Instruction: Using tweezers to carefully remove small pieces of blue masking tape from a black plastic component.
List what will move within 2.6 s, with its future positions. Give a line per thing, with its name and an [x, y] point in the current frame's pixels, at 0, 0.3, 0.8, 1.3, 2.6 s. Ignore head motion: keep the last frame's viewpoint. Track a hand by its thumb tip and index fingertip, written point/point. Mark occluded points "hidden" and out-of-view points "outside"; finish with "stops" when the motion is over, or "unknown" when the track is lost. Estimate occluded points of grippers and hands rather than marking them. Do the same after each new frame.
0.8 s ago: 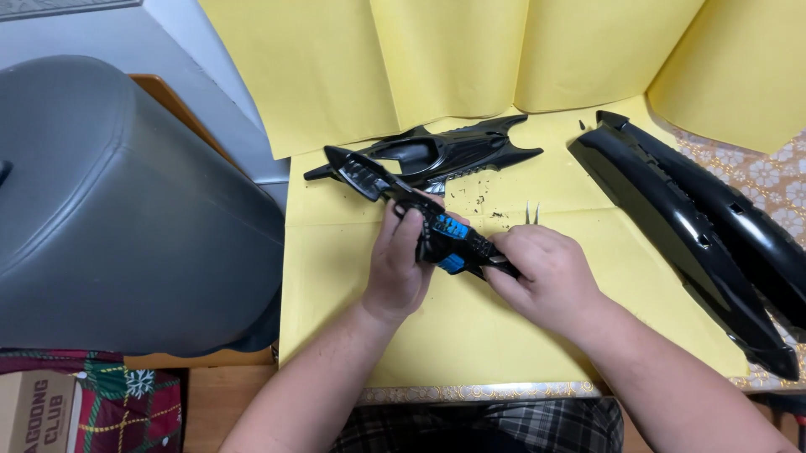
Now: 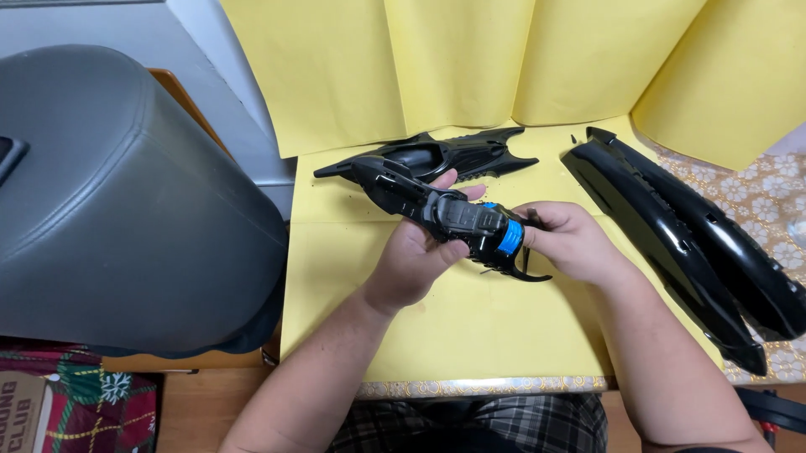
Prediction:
black plastic model part with gray seat and blue tape: [441, 214] [445, 228] [444, 226] [437, 231] [471, 201]
curved-tip metal tweezers: [534, 219] [527, 215] [594, 222] [557, 237] [543, 228]
left hand: [468, 246]/[454, 180] [485, 262]/[460, 200] [483, 250]/[462, 209] [484, 248]/[458, 204] [458, 235]/[459, 182]
right hand: [507, 232]/[502, 229] [503, 232]/[502, 231] [650, 184]/[597, 205] [547, 245]/[547, 232] [535, 237]/[545, 222]

